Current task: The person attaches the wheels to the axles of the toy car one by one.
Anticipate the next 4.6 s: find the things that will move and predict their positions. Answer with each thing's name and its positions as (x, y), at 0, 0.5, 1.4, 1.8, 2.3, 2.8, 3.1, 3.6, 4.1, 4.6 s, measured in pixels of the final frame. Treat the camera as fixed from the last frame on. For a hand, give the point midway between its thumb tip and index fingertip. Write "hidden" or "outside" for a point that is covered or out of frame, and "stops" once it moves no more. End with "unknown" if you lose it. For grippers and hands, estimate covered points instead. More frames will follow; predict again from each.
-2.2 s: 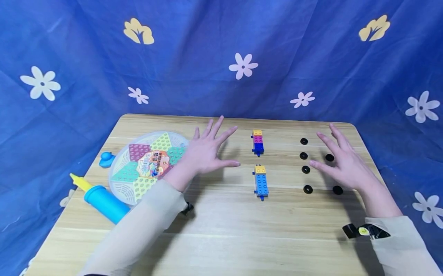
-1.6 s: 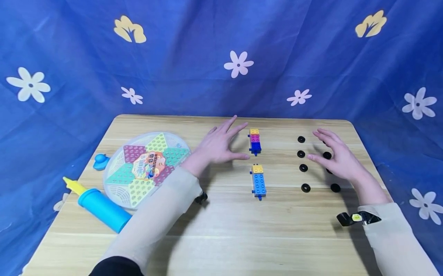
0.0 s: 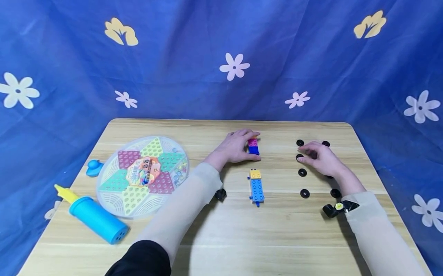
yellow, pink and dark blue block car: (253, 144) (253, 142) (250, 142) (247, 142) (242, 147) (241, 158) (239, 165) stops
small black toy wheel: (300, 157) (301, 156) (292, 147) (287, 147) (277, 153) (263, 167) (257, 174) (253, 178) stops
left hand: (249, 145) (250, 145) (245, 145) (242, 145) (236, 150) (236, 163) (235, 169) (236, 174) stops
right hand: (288, 154) (288, 156) (279, 149) (275, 149) (267, 155) (253, 170) (247, 176) (244, 181) (241, 184) (239, 182)

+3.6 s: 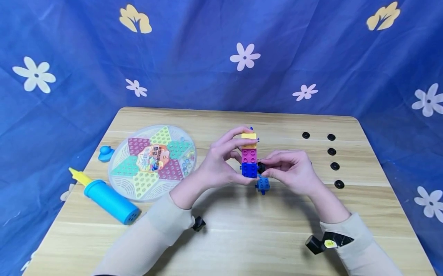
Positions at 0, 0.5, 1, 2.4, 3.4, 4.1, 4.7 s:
yellow, pink and dark blue block car: (249, 156) (249, 157) (249, 156) (252, 159) (256, 147) (248, 145) (242, 150)
small black toy wheel: (261, 167) (260, 169) (259, 167) (263, 172) (260, 161) (253, 162) (246, 165)
left hand: (244, 163) (244, 164) (244, 163) (248, 167) (245, 139) (239, 136) (234, 142)
right hand: (252, 170) (249, 172) (247, 171) (243, 168) (245, 157) (255, 155) (291, 137)

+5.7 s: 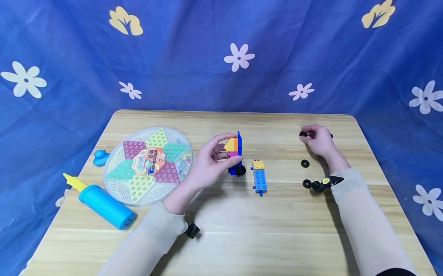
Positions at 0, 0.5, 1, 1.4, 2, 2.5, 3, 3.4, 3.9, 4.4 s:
yellow, pink and dark blue block car: (235, 155) (238, 155) (242, 156) (244, 156) (246, 157) (246, 157) (249, 157) (248, 157) (246, 158) (242, 155)
small black toy wheel: (240, 171) (243, 171) (247, 172) (249, 172) (251, 172) (252, 173) (255, 175) (253, 174) (249, 176) (241, 170)
small black toy wheel: (303, 134) (304, 128) (292, 130) (277, 141) (259, 150) (251, 152) (253, 152) (251, 152) (253, 157) (252, 161)
left hand: (227, 148) (230, 148) (235, 149) (237, 149) (239, 150) (240, 150) (243, 151) (242, 152) (239, 152) (235, 155)
right hand: (291, 132) (291, 127) (277, 129) (262, 139) (245, 149) (239, 150) (241, 150) (240, 151) (241, 156) (245, 159)

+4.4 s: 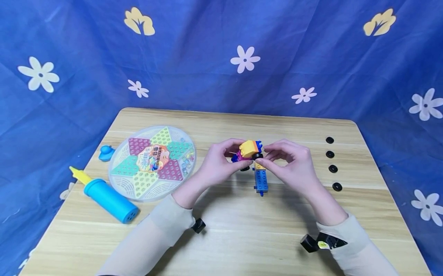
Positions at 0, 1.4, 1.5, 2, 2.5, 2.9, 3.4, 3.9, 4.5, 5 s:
yellow, pink and dark blue block car: (246, 154) (253, 141) (253, 140) (246, 142) (239, 145) (234, 148) (231, 148) (233, 149) (238, 148) (243, 148)
small black toy wheel: (244, 168) hidden hidden hidden (241, 133) (237, 135) (235, 135) (237, 135) (242, 135) (247, 135)
small black toy wheel: (258, 156) hidden hidden hidden (246, 153) (241, 155) (239, 155) (240, 156) (245, 156) (249, 156)
small black toy wheel: (330, 154) (330, 154) (330, 154) (330, 154) (330, 154) (330, 154) (330, 154) (329, 150) (313, 141) (298, 142)
left hand: (239, 154) (231, 138) (232, 136) (232, 135) (227, 138) (224, 140) (220, 141) (221, 140) (228, 140) (233, 140)
right hand: (249, 158) (249, 154) (248, 153) (242, 158) (271, 150) (299, 143) (316, 149) (317, 148) (301, 143) (284, 144)

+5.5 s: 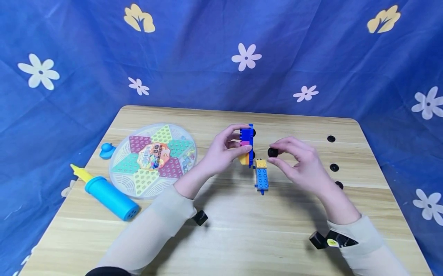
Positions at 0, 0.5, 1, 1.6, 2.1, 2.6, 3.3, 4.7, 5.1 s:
yellow, pink and dark blue block car: (247, 146) (249, 145) (250, 146) (248, 146) (241, 148) (238, 150) (238, 152) (242, 153) (244, 153)
small black toy wheel: (253, 133) (255, 133) (257, 134) (254, 134) (247, 136) (244, 138) (243, 140) (249, 140) (251, 140)
small black toy wheel: (273, 153) (255, 160) (254, 161) (253, 160) (247, 160) (244, 163) (244, 164) (247, 167) (248, 167)
small black toy wheel: (331, 139) (331, 139) (331, 139) (331, 139) (331, 139) (331, 139) (331, 139) (324, 126) (308, 124)
left hand: (239, 137) (240, 136) (242, 138) (239, 137) (233, 139) (230, 141) (229, 143) (234, 143) (236, 144)
right hand: (258, 154) (241, 163) (240, 165) (237, 163) (267, 151) (300, 137) (317, 135) (310, 124) (293, 124)

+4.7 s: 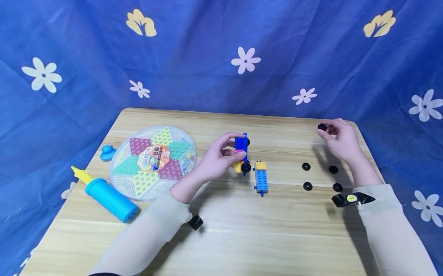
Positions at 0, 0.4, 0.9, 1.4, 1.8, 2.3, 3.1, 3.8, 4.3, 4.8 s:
small black toy wheel: (246, 167) (247, 168) (248, 169) (250, 170) (252, 171) (251, 171) (241, 171) (238, 171) (238, 172) hidden
small black toy wheel: (322, 127) (306, 126) (285, 133) (266, 142) (257, 146) (254, 146) (253, 153) (253, 157) hidden hidden
left hand: (233, 145) (235, 145) (237, 146) (239, 148) (241, 149) (241, 150) (236, 151) (237, 156) (238, 158) (237, 161)
right hand: (309, 126) (292, 126) (271, 133) (252, 144) (241, 149) (239, 150) (241, 156) (245, 161) (244, 157) (238, 161)

